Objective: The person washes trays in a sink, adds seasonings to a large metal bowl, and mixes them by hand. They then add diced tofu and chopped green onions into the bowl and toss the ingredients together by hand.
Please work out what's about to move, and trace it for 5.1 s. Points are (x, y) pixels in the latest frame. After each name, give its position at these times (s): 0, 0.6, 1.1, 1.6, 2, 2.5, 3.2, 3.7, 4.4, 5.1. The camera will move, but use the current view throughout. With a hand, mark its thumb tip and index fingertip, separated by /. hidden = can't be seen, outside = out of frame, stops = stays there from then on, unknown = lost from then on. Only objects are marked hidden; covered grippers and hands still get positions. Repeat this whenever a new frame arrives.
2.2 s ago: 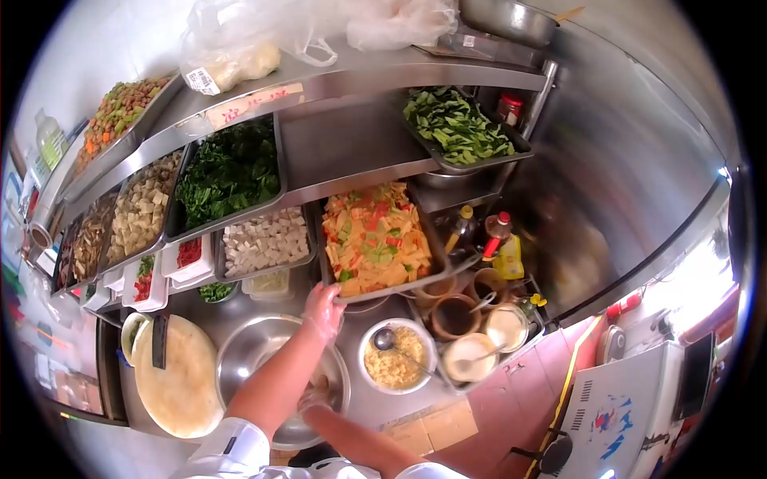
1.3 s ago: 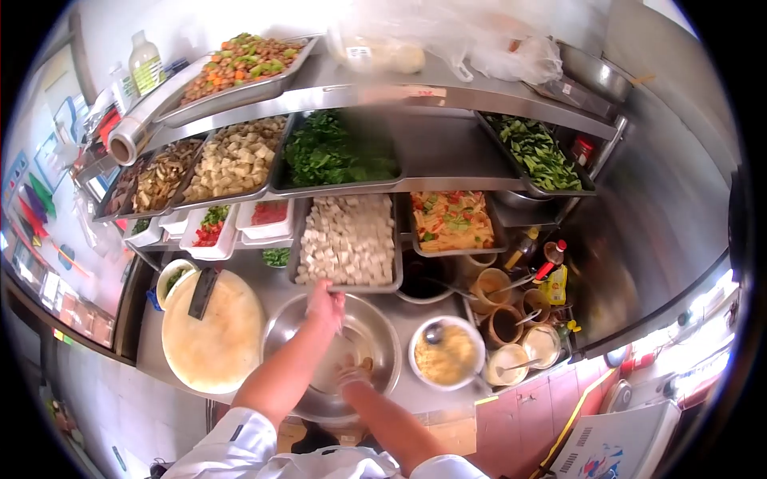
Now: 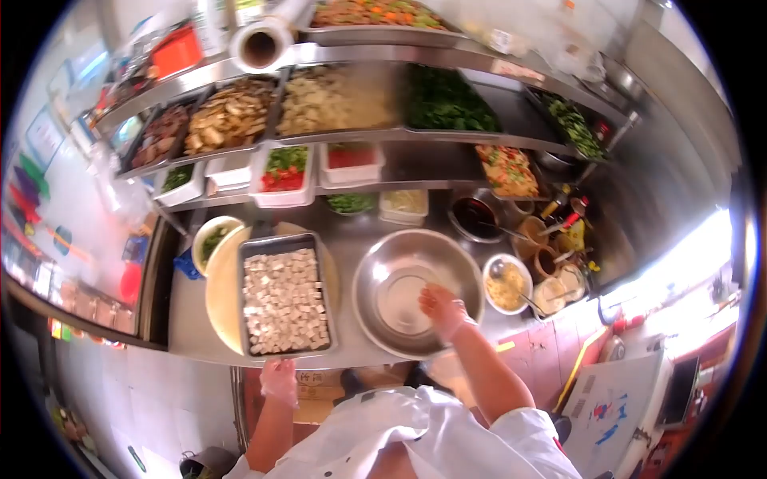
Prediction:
left hand: (284, 363)/(285, 364) (381, 419)/(367, 422) outside outside outside outside/(632, 477) outside unknown
right hand: (434, 290)/(431, 287) (463, 283)/(453, 286) (384, 475)/outside outside outside unknown

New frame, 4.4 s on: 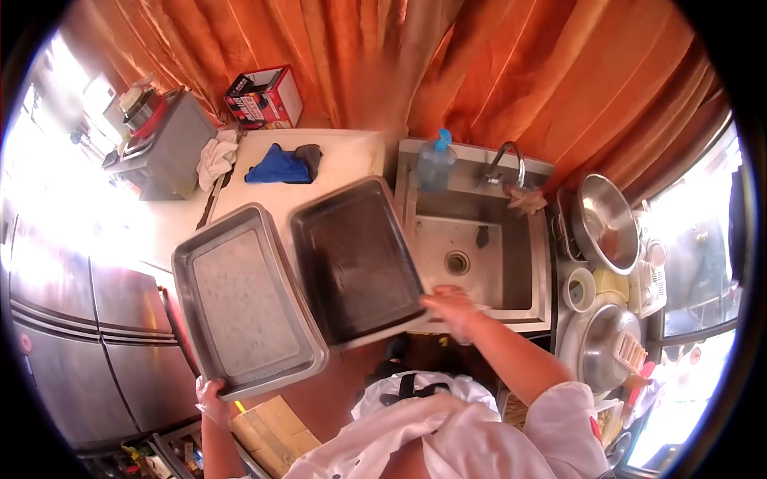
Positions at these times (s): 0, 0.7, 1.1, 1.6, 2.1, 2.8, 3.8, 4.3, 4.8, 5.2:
empty silver tray: (246, 301) (315, 235) (320, 239) (320, 239) hidden hidden hidden hidden hidden hidden
empty dark tray: (357, 262) (491, 304) (527, 307) (398, 429) outside hidden hidden hidden hidden hidden
left hand: (229, 389)/(223, 385) (262, 292)/(255, 294) (448, 378)/(441, 375) outside outside unknown
right hand: (422, 300)/(430, 303) (543, 350)/(542, 353) (564, 364)/(563, 363) (482, 448)/(482, 441) outside unknown

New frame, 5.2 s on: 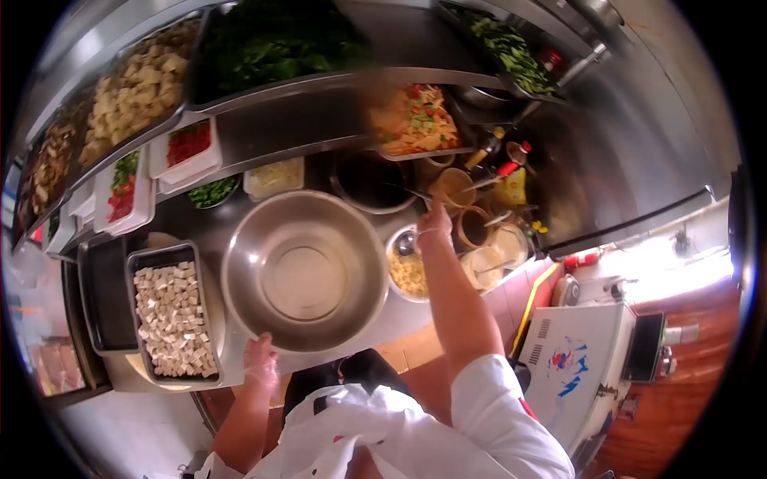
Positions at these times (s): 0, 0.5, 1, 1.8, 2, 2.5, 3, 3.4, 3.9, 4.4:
large metal mixing bowl: (306, 272) (314, 282) (408, 263) (427, 252) (435, 251) stops
small metal ladle: (499, 219) (499, 219) (504, 222) (514, 226) (520, 228) (491, 277) (502, 233) (513, 231) (479, 263) (485, 240)
left hand: (262, 336)/(259, 332) (260, 331)/(264, 317) (427, 295)/(421, 290) (446, 263)/(442, 265) (459, 267)/(453, 282) (465, 265)/(457, 284) (470, 265)/(465, 275) (464, 266)/(457, 273) (468, 266)/(461, 273) (470, 268)/(462, 272)
right hand: (440, 197)/(436, 210) (511, 229)/(519, 231) (498, 219)/(495, 221) (534, 219)/(527, 229) (537, 222)/(532, 232) (517, 290)/(520, 278) (518, 240)/(518, 238) (532, 226)/(526, 234) (510, 278)/(511, 271) (518, 241)/(518, 239)

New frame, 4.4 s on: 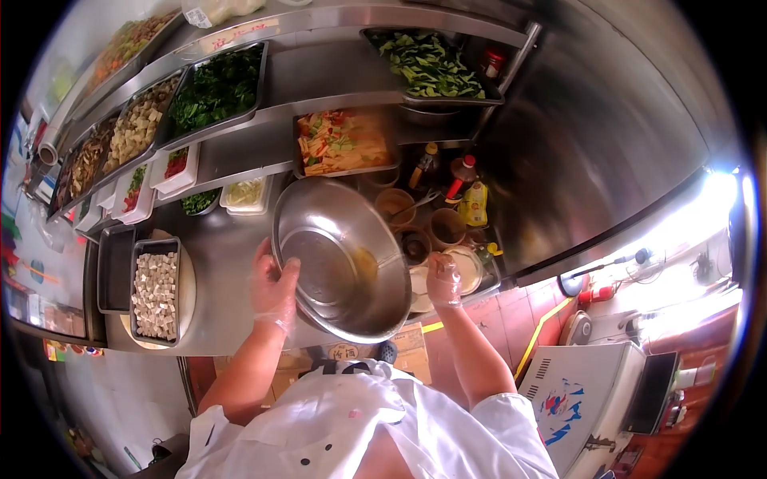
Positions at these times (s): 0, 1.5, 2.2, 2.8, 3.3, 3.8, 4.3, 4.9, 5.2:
small metal ladle: (398, 256) (426, 239) (357, 256) (452, 235) (461, 229) (366, 267) (419, 248) hidden hidden
right hand: (435, 259)/(436, 257) (440, 252)/(439, 256) (388, 296)/(382, 288) (462, 241)/(460, 241) (483, 230)/(482, 234) (403, 298)/(401, 291) (435, 262)/(438, 256) (447, 282)/(451, 280) (433, 295)/(433, 292)

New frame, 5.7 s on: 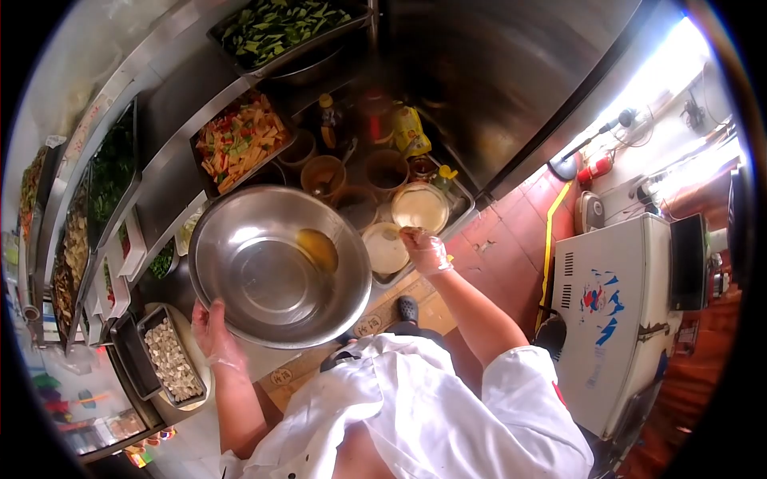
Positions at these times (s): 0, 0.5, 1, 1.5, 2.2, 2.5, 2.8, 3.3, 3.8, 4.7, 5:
metal seasoning spoon: (401, 230) (399, 241) (398, 243) (401, 243) (412, 241) (415, 242) (415, 241) (418, 240) (413, 238) (358, 232) (433, 202)
right hand: (403, 236)/(403, 234) (413, 240)/(413, 239) (411, 244)/(409, 241) (410, 244)/(409, 239) (436, 235)/(434, 243) (437, 229)/(436, 234) (440, 228)/(438, 232) (435, 232)/(433, 234) (437, 230)/(435, 232) (403, 229)/(400, 229) (452, 213)/(452, 210)

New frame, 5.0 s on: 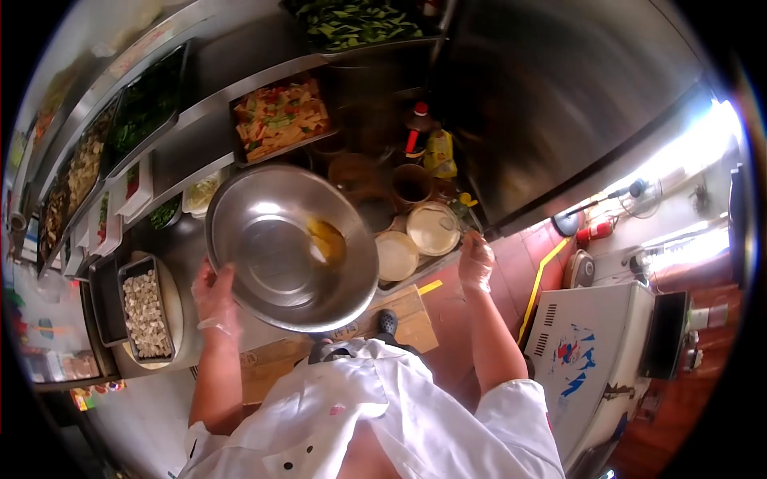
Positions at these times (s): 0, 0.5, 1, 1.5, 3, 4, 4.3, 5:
large metal mixing bowl: (292, 248) (293, 249) (294, 248) (292, 249) (206, 283) stops
metal seasoning spoon: (453, 224) (448, 237) (450, 223) (431, 232) (390, 265) (401, 263) stops
dark bottle with yellow cap: (370, 125) (370, 125) (370, 125) (370, 125) (370, 125) (381, 113) (374, 103) (158, 336)
left hand: (228, 266)/(223, 251) (230, 270)/(219, 252) (230, 270)/(218, 252) (229, 272)/(219, 255) (178, 326)/(170, 323) (388, 124)/(375, 121) (357, 117)/(352, 108) (194, 315)/(183, 321)
right hand: (467, 238)/(467, 236) (475, 238)/(469, 243) (459, 235)/(459, 234) (465, 237)/(460, 240) (388, 268)/(400, 254) (519, 351)/(516, 353) (517, 345)/(514, 347) (499, 348)/(496, 348)

